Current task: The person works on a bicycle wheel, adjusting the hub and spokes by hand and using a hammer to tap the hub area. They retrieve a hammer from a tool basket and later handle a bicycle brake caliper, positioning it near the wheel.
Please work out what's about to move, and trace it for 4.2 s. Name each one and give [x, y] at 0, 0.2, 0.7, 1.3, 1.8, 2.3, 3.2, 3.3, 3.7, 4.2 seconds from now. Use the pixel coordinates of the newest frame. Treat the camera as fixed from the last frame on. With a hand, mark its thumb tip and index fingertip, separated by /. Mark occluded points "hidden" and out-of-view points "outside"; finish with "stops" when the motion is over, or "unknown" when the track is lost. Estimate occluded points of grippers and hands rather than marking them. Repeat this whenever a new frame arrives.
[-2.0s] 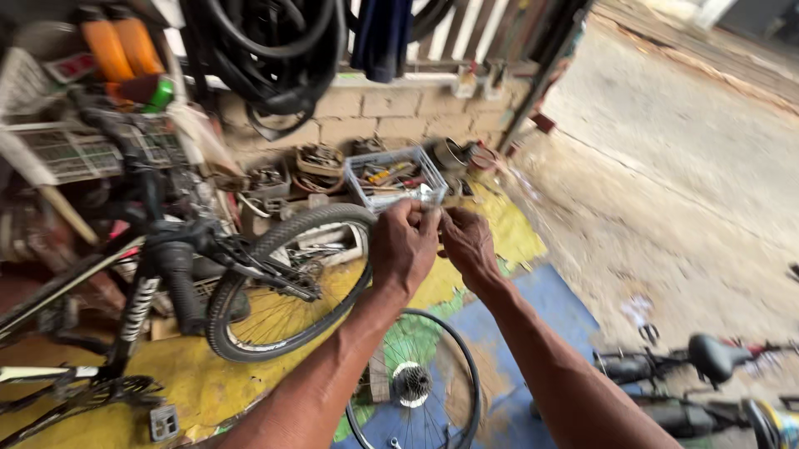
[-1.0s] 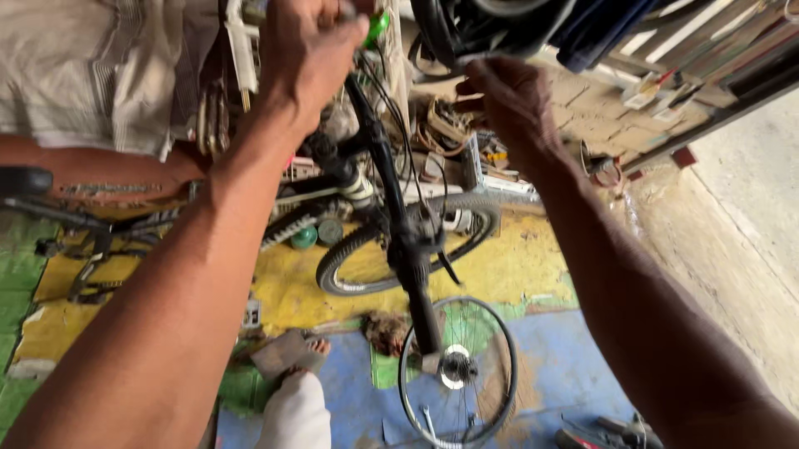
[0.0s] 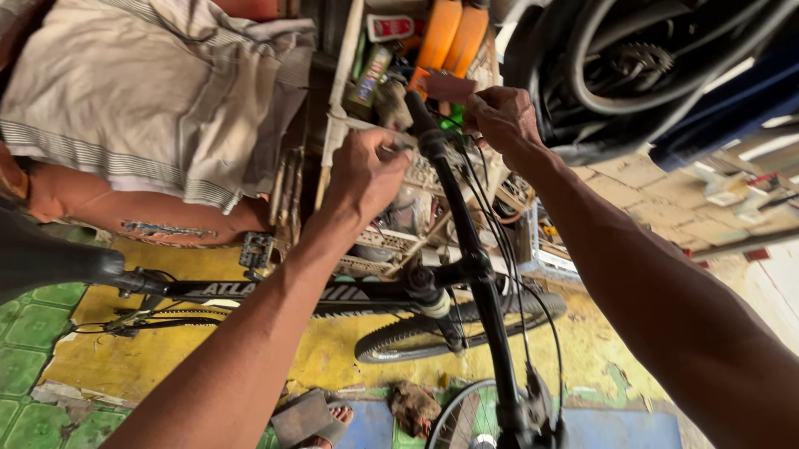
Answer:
dirty grey-brown rag: [392, 106] [392, 106] [392, 106] [392, 106] [392, 106] [407, 92] [429, 73] stops
small metal hub part: [396, 147] [386, 160] [372, 199] [373, 195] [387, 192] [395, 196] [388, 179] [387, 179] [378, 179] [378, 184]
left hand: [411, 153]/[406, 154] [402, 166]/[394, 164] [385, 202]/[378, 196] [384, 202]/[378, 197] [396, 195]/[391, 193] [405, 201]/[399, 197] [400, 189]/[392, 186] [397, 185]/[389, 181] [390, 184]/[386, 183] [390, 186]/[384, 192]
right hand: [471, 95]/[467, 102] [445, 81]/[443, 92] [393, 77]/[403, 83] [415, 119]/[412, 112] [428, 111]/[407, 95] unknown

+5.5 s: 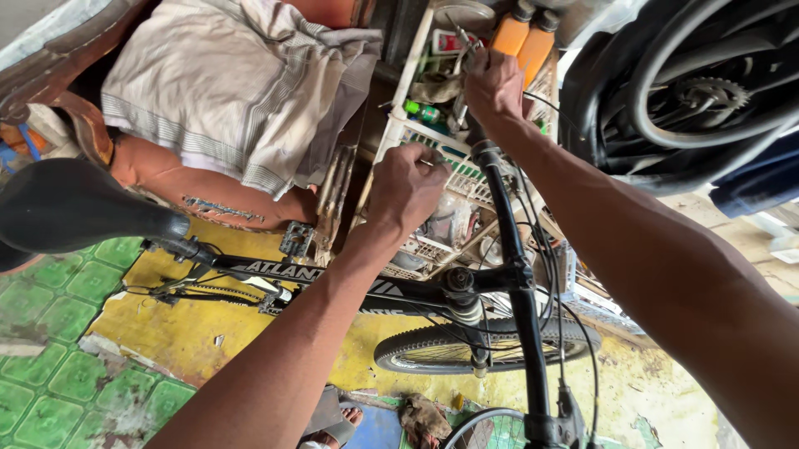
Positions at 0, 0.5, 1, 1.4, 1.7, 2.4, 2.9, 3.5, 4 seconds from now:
bicycle wheel without tire: [489, 432] [489, 432] [489, 432] [489, 432] [489, 432] [489, 432] outside outside outside
dark metal caliper-like tool: [467, 56] [577, 63] outside outside outside outside outside outside outside
left hand: [449, 166]/[442, 164] [575, 101]/[540, 105] outside outside outside outside outside outside outside
right hand: [477, 38]/[464, 68] [618, 35]/[598, 72] unknown

